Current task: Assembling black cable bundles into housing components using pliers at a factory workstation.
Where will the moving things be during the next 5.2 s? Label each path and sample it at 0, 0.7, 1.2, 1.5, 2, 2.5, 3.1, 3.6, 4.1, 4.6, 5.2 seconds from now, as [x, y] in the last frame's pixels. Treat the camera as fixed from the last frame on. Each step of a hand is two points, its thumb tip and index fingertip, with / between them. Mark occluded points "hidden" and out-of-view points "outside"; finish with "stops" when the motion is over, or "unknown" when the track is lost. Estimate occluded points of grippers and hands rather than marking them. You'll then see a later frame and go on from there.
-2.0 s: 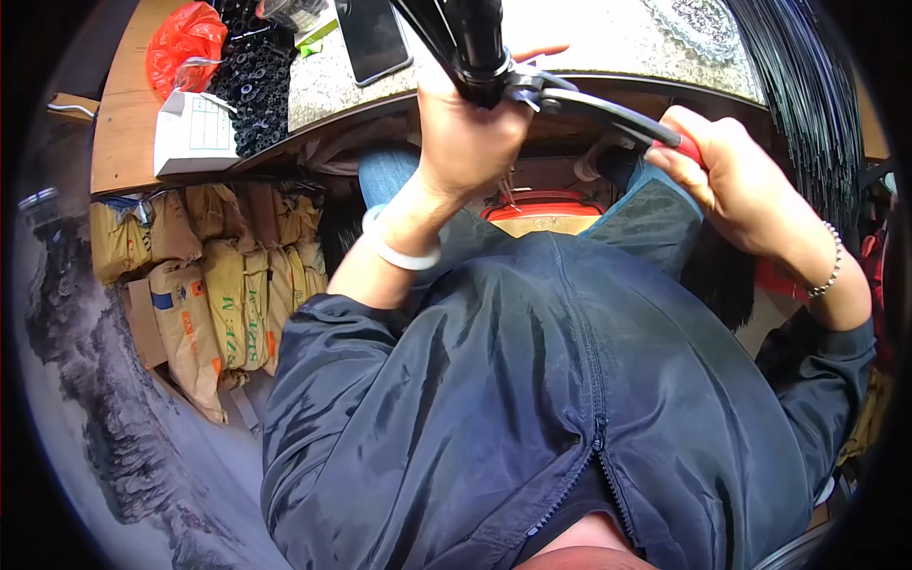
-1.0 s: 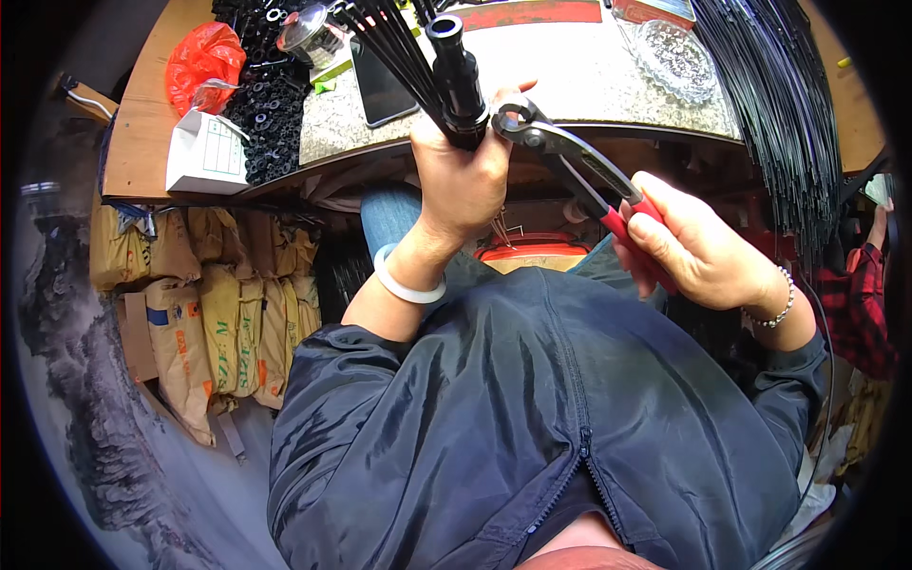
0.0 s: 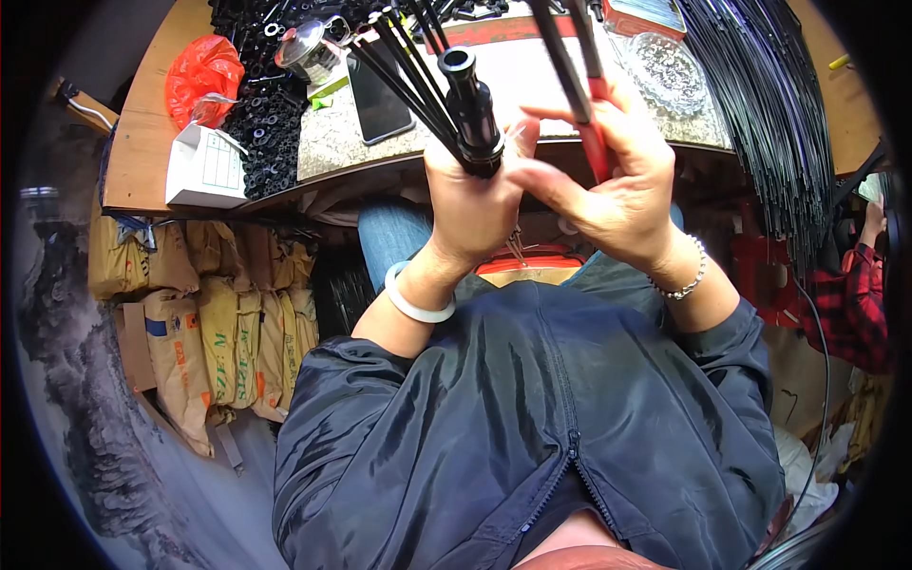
red-handled pliers: [573, 68] [586, 143] [589, 145] [590, 148] [573, 178] [575, 221] [563, 190] [575, 190] [647, 61] [655, 59] [586, 223]
bundle of black ribs with tubular hub: [470, 131] [434, 118] [438, 121] [443, 121] [448, 132] [451, 140] [448, 132] [468, 141] [444, 138] [460, 128] [513, 156]
left hand: [528, 128]/[531, 125] [486, 109]/[494, 93] [497, 116]/[509, 107] [495, 117]/[507, 96] [503, 122]/[510, 140] [512, 128]/[526, 116] [502, 131]/[514, 121] [517, 133]/[530, 116] [506, 116]/[512, 99] [520, 117]/[528, 97] [572, 153]/[586, 127]
right hand: [525, 165]/[530, 115] [639, 182]/[641, 146] [647, 185]/[659, 164] [648, 190]/[665, 169] [614, 243]/[607, 167] [614, 322]/[587, 281] [614, 250]/[593, 241] [611, 223]/[600, 244] [671, 84]/[681, 79] [690, 80]/[689, 68] [583, 132]/[595, 107]

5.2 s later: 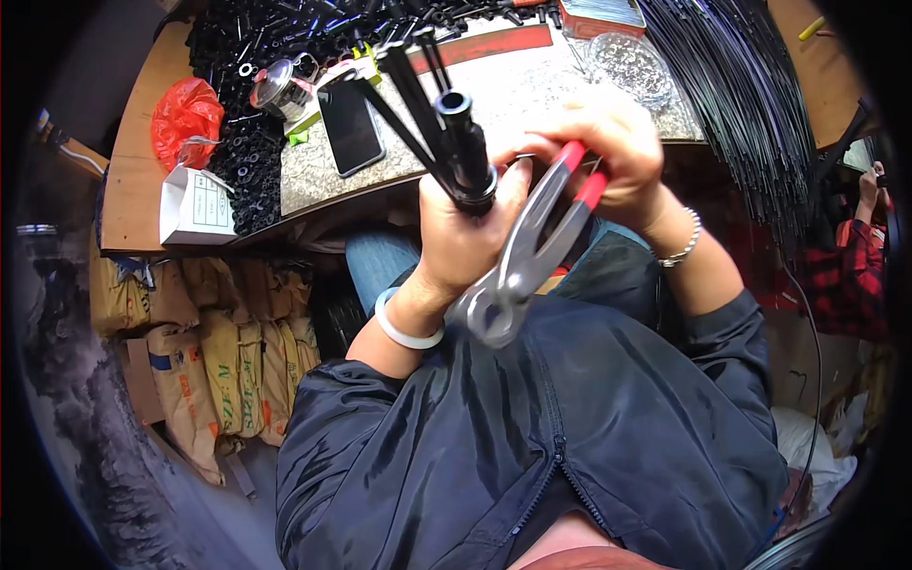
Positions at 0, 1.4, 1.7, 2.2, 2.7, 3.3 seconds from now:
red-handled pliers: [544, 235] [504, 306] [511, 304] [518, 299] [537, 165] [541, 196]
bundle of black ribs with tubular hub: [467, 178] [451, 180] [453, 180] [458, 180] [407, 159] [417, 161]
left hand: [525, 168]/[536, 142] [514, 178]/[514, 139] [516, 183]/[520, 142] [522, 181]/[523, 140] [457, 135]/[466, 112] [460, 147]/[478, 146]
right hand: [535, 146]/[541, 121] [485, 204]/[495, 182] [484, 203]/[498, 179] [482, 198]/[499, 175] [572, 215]/[545, 198] [574, 235]/[603, 251]

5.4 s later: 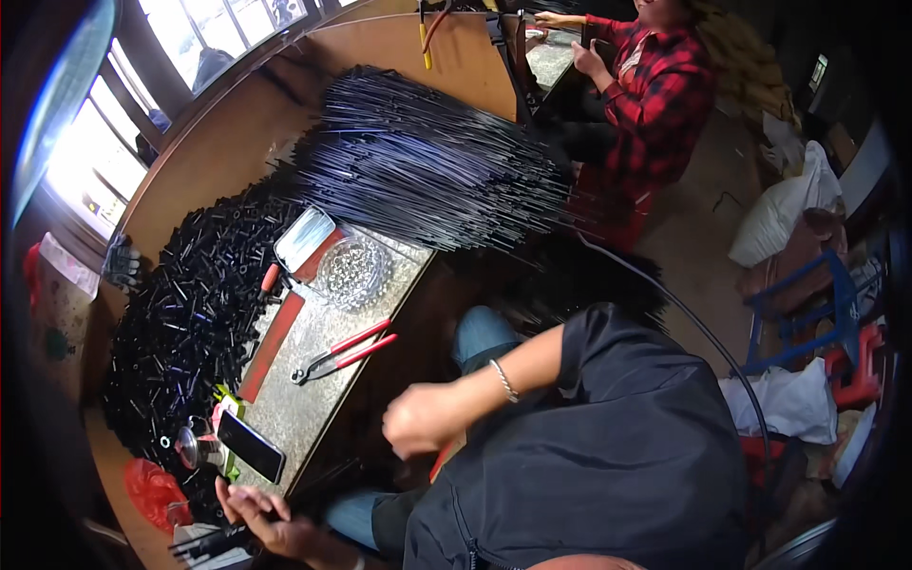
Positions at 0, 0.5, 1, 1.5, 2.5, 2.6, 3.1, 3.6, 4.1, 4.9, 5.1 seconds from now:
bundle of black ribs with tubular hub: [264, 524] [467, 366] [340, 435] [346, 442] [334, 421] [330, 423] [329, 438] [327, 439] [324, 442] [325, 441] [319, 447]
round black notched cap: hidden hidden hidden hidden hidden hidden [241, 390] [241, 403] [245, 409] [260, 413] [260, 413]
left hand: [232, 505]/[220, 477] [329, 489]/[370, 478] [304, 424]/[291, 397] [258, 475]/[245, 473] [226, 492]/[215, 485] [211, 485]/[199, 475] [225, 408]/[225, 367] [227, 419]/[227, 388] [233, 423]/[229, 393] [278, 429]/[248, 402] [273, 427]/[253, 408]
right hand: [397, 440]/[399, 423] [388, 429]/[375, 424] [357, 455]/[337, 425] [318, 370]/[314, 374] [314, 416]/[310, 405] [310, 417]/[308, 408] [307, 423]/[311, 420] [306, 430]/[310, 430] stops

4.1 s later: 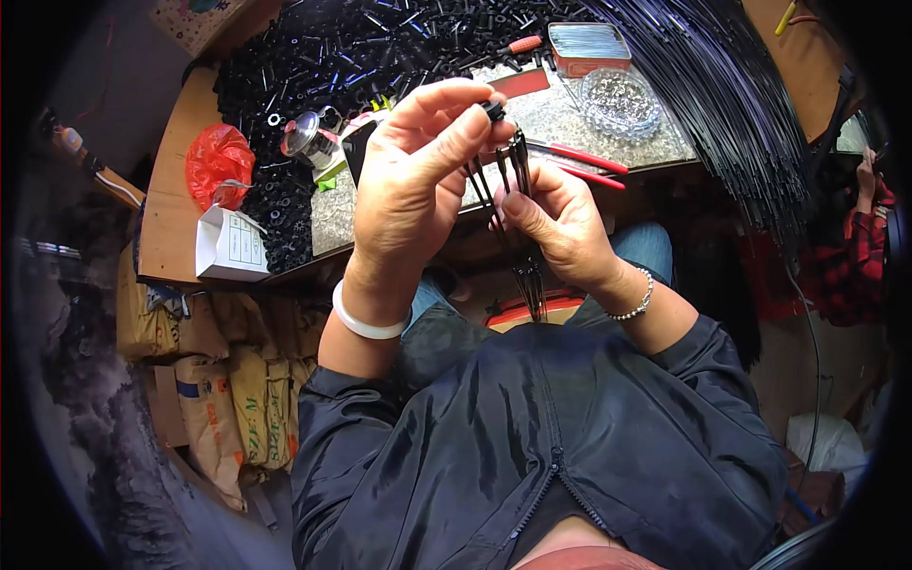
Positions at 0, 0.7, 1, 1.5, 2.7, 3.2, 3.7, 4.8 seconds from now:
bundle of black ribs with tubular hub: [519, 221] [516, 221] [517, 221] [517, 220] [518, 238] [503, 202] [478, 207] [436, 212]
round black notched cap: [492, 111] [493, 133] [494, 133] [491, 136] [480, 157] [463, 138] [455, 160] [416, 175]
left hand: [460, 114]/[483, 81] [497, 165]/[489, 110] [492, 160]/[492, 121] [482, 163]/[483, 124] [501, 183]/[502, 131] [500, 167]/[482, 77] [517, 157]/[518, 124] [444, 148]/[456, 129]
right hand: [505, 197]/[502, 202] [505, 192]/[503, 198] [511, 195]/[501, 194] [518, 186]/[496, 181] [509, 214]/[515, 189] [492, 210]/[489, 240] [476, 222]/[477, 197] [582, 184]/[590, 174]

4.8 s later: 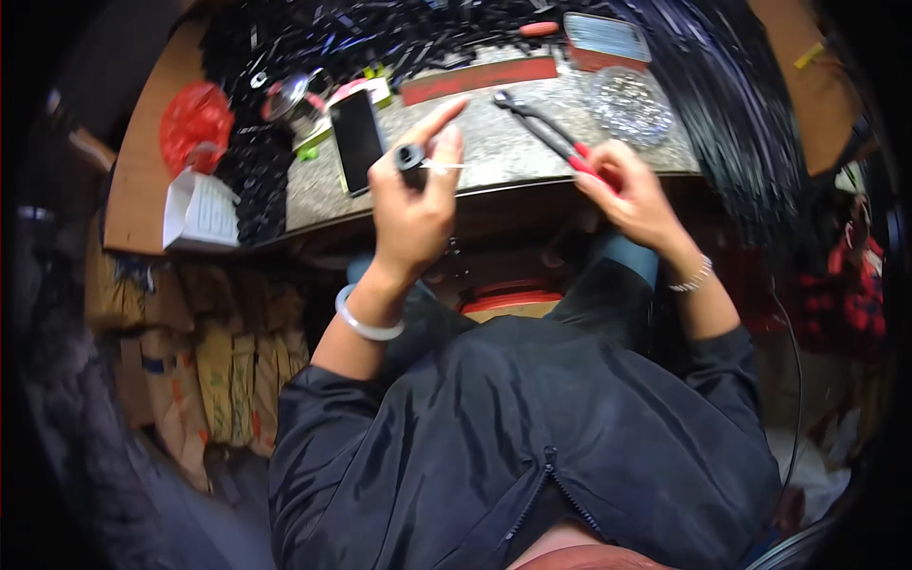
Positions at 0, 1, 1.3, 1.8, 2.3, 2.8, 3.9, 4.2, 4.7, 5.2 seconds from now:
red-handled pliers: [553, 137] [544, 247] [545, 256] [539, 239] [536, 228] [544, 225] [603, 95] [611, 65] [579, 161] [545, 271]
bundle of black ribs with tubular hub: [428, 199] [433, 204] [431, 208] [437, 213] [442, 214] [459, 219] [459, 222] [464, 224] [477, 219] [468, 226]
round black notched cap: [409, 157] [412, 158] [416, 168] [423, 174] [431, 174] [453, 180] [437, 189] [449, 185] [469, 186] [463, 195]
left hand: [444, 129]/[459, 109] [453, 130]/[472, 107] [458, 139]/[472, 116] [468, 148]/[482, 125] [471, 150]/[484, 128] [490, 160]/[502, 137] [479, 159]/[488, 137] [489, 156]/[500, 134] [513, 165]/[522, 148] [506, 172]/[519, 152]
right hand: [582, 183]/[591, 173] [586, 344]/[565, 282] [602, 325]/[565, 289] [585, 309]/[564, 243] [581, 283]/[552, 212] [564, 260]/[570, 275] [641, 108]/[634, 100] [639, 86]/[638, 77] [602, 126]/[600, 114] [525, 198]/[535, 183]

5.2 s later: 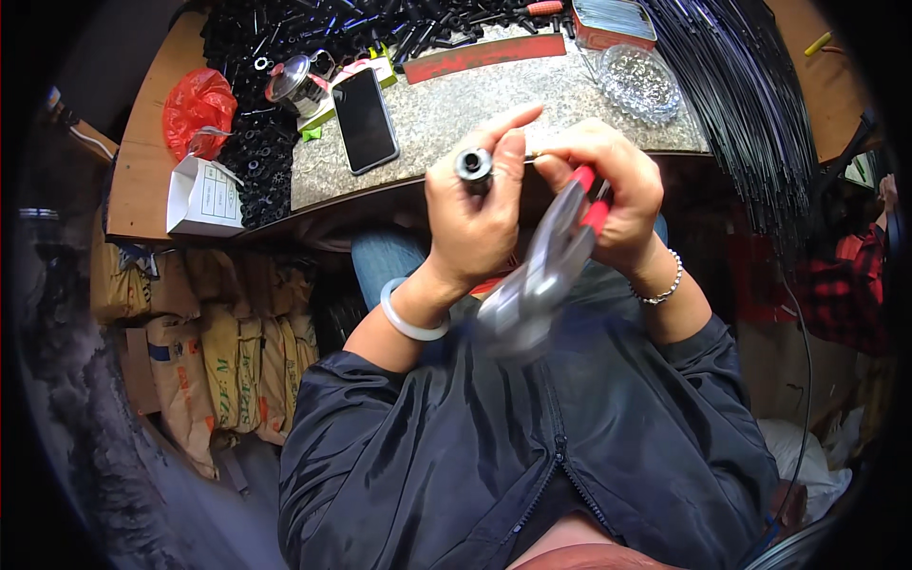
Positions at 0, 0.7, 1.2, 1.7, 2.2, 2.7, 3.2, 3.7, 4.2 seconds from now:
red-handled pliers: [559, 242] [629, 110] [530, 299] [520, 281] [558, 136] [551, 166] [537, 169] [554, 120] [599, 114]
bundle of black ribs with tubular hub: [479, 197] [486, 202] [478, 192] [475, 188] [436, 165] [444, 167] [425, 160] [400, 157] [570, 169]
round black notched cap: [473, 165] [481, 178] [467, 163] [468, 160] [414, 132] [433, 131] [404, 120] [358, 96] [619, 67]
left hand: [518, 142]/[531, 123] [521, 142]/[533, 119] [521, 143]/[530, 114] [524, 153]/[528, 117] [460, 102]/[482, 93] [468, 117]/[488, 136] [448, 91]/[481, 83] [429, 67]/[457, 52] [539, 256]/[529, 243]
right hand: [538, 167]/[548, 152] [545, 143]/[534, 139] [493, 194]/[499, 168] [492, 191]/[494, 162] [593, 185]/[556, 157] [603, 208]/[620, 224] [583, 207]/[567, 208] [604, 168]/[588, 135] [607, 171]/[608, 134]

